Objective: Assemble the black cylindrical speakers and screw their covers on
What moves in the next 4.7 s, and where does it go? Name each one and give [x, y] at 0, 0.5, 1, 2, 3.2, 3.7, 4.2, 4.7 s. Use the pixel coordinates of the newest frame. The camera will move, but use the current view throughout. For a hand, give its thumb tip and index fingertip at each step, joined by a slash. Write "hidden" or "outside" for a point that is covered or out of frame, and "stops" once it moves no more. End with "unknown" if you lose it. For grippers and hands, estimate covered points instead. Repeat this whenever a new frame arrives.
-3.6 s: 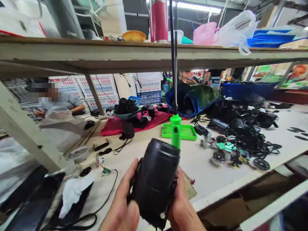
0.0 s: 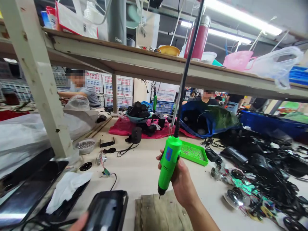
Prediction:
black curved speaker cover: hidden [154, 216] [153, 222] [156, 217] [157, 222] [156, 215] [157, 216] [154, 215]
green electric screwdriver: [169, 164] [195, 169] [212, 171] [211, 191] [200, 193] [198, 209] [197, 226] outside
right hand: [180, 156]/[163, 153] [207, 157]/[184, 157] [201, 174]/[196, 162] [213, 182]/[198, 168] [183, 204]/[169, 172] unknown

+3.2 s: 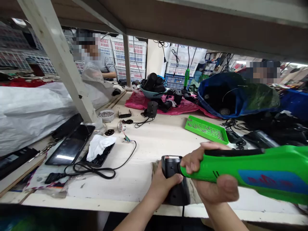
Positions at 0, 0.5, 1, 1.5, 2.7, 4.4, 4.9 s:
black cylindrical speaker housing: [174, 181] [173, 176] [174, 177] [172, 175] [174, 178] [170, 166] [170, 173]
black curved speaker cover: [175, 182] [175, 177] [176, 178] [173, 176] [173, 180] [167, 168] [172, 174]
green electric screwdriver: [250, 172] [243, 186] [236, 199] [253, 215] [290, 198] [202, 111] [202, 111]
left hand: [182, 176]/[173, 161] [180, 169]/[171, 161] [182, 171]/[172, 161] [179, 169]/[171, 162] [181, 168]/[168, 158] unknown

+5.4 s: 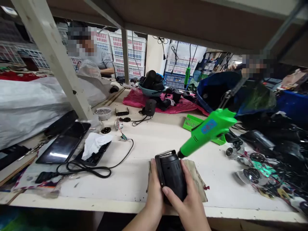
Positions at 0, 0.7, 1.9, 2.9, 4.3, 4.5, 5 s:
black cylindrical speaker housing: [170, 176] [162, 175] [164, 175] [162, 177] [162, 179] [166, 179] [168, 179]
black curved speaker cover: [173, 176] [196, 176] [213, 162] stops
round motor module with black disc and wired board: hidden [162, 175] [163, 174] [162, 177] [162, 179] [166, 178] [169, 179]
left hand: [154, 158]/[174, 159] [147, 157]/[168, 163] [149, 157]/[167, 161] [148, 160]/[167, 162] [149, 159]/[167, 162] [150, 160]/[171, 165] [152, 160]/[170, 163]
right hand: [168, 183]/[182, 161] [196, 179]/[198, 161] [218, 164]/[231, 157] [229, 165]/[232, 159] stops

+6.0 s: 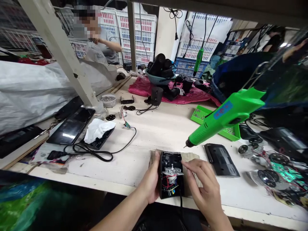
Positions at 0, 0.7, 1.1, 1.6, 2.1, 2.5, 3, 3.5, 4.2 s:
black cylindrical speaker housing: [171, 175] [174, 178] [174, 178] [172, 177] [174, 177] [174, 176] [198, 178] [187, 176] [179, 173]
round motor module with black disc and wired board: [172, 173] [173, 176] [173, 174] [173, 173] [173, 173] [189, 174] [199, 173] [191, 165] [187, 169]
left hand: [158, 151]/[177, 158] [160, 150]/[179, 159] [159, 151]/[179, 160] [159, 151]/[177, 155] [160, 151]/[176, 157] [161, 151]/[174, 157] [172, 161]/[171, 148] [189, 173]/[185, 168] [182, 181]/[181, 166]
right hand: [189, 171]/[183, 164] [193, 176]/[188, 170] [192, 175]/[188, 168] [192, 175]/[189, 168] [185, 176]/[182, 175] [199, 178]/[197, 177] [214, 180]/[212, 180] [198, 170]/[195, 167] [198, 173]/[196, 170]

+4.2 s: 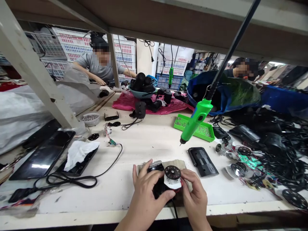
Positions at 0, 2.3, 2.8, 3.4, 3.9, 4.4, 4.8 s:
black cylindrical speaker housing: [158, 182] hidden hidden [146, 154] stops
green electric screwdriver: [196, 121] [196, 121] [196, 121] [196, 121] [185, 119] [202, 136] [247, 149]
round motor module with black disc and wired board: [173, 176] hidden hidden [160, 183] [160, 173] [159, 177] [167, 183]
right hand: [183, 179]/[180, 176] [150, 167]/[153, 170] unknown

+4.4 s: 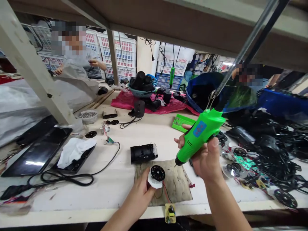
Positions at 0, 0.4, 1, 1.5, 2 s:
green electric screwdriver: [200, 136] [246, 148] [250, 153] [248, 158] [246, 155]
round motor module with black disc and wired board: [156, 176] [163, 182] [166, 185] stops
left hand: [156, 182]/[156, 170] [155, 190]/[159, 174] [153, 192]/[161, 184] [155, 191]/[161, 187] [156, 191]/[162, 183]
right hand: [220, 137]/[186, 128] [300, 158]/[210, 142] outside/[217, 145] [302, 172]/[211, 153] [307, 174]/[212, 150]

